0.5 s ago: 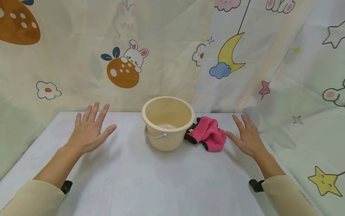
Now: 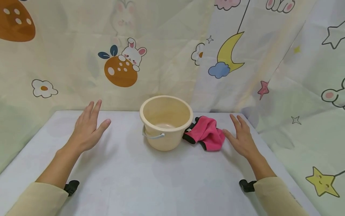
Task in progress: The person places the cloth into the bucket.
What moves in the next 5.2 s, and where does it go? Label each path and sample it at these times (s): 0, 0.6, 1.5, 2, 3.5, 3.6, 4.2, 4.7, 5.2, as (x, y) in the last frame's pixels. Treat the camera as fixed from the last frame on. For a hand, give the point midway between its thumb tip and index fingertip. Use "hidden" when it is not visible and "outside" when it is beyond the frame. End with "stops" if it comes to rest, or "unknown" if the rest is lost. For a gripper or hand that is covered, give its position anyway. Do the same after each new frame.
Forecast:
pink cloth with black trim: (205, 133) (205, 133) (205, 133) (205, 133) (200, 132) (201, 132) (206, 126) (211, 117) (213, 108)
left hand: (104, 110) (113, 109) (130, 107) (138, 109) (144, 111) stops
right hand: (229, 123) (222, 123) (210, 124) (205, 124) (202, 129) (203, 128) (211, 120) (217, 111) (221, 102)

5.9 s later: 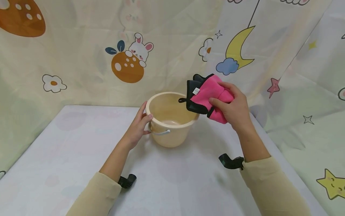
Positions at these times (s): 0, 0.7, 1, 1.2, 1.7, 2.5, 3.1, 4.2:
pink cloth with black trim: (209, 97) (191, 101) (185, 103) (182, 105) (179, 105) (174, 106) (171, 108) (170, 112)
right hand: (217, 90) (197, 95) (190, 98) (187, 99) (182, 99) (177, 102) (171, 103) (168, 111)

